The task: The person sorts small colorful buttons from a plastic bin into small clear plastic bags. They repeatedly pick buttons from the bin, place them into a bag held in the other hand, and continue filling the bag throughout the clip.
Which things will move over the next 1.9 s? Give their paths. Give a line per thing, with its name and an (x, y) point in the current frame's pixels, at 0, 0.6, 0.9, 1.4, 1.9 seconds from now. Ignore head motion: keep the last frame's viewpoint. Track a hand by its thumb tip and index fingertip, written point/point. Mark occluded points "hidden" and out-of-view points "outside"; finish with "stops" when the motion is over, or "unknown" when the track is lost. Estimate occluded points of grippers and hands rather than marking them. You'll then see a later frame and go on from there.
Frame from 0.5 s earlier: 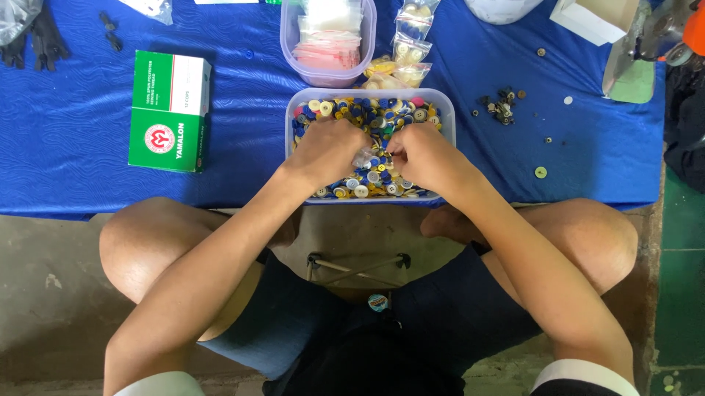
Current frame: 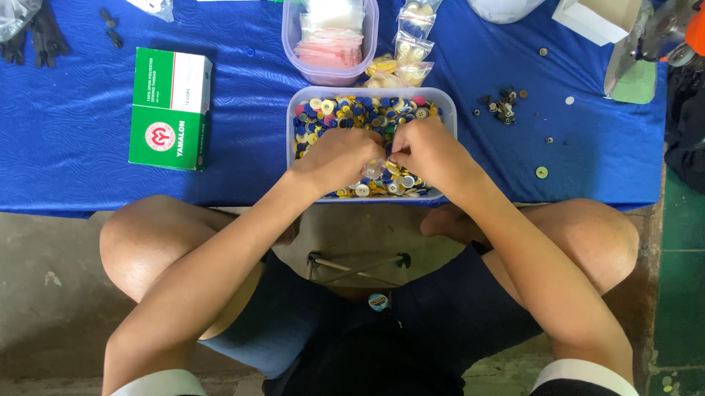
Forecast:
small clear plastic bag: (372, 169) (375, 171) (365, 161) (364, 155) (362, 145)
left hand: (362, 168)/(374, 164) (361, 166)/(374, 159) (348, 161)/(361, 153) (349, 151)/(361, 147) (347, 147)/(359, 140)
right hand: (392, 156)/(390, 150) (390, 165)/(385, 163) (387, 166)/(382, 160) (390, 157)/(390, 148) (385, 152)/(380, 143)

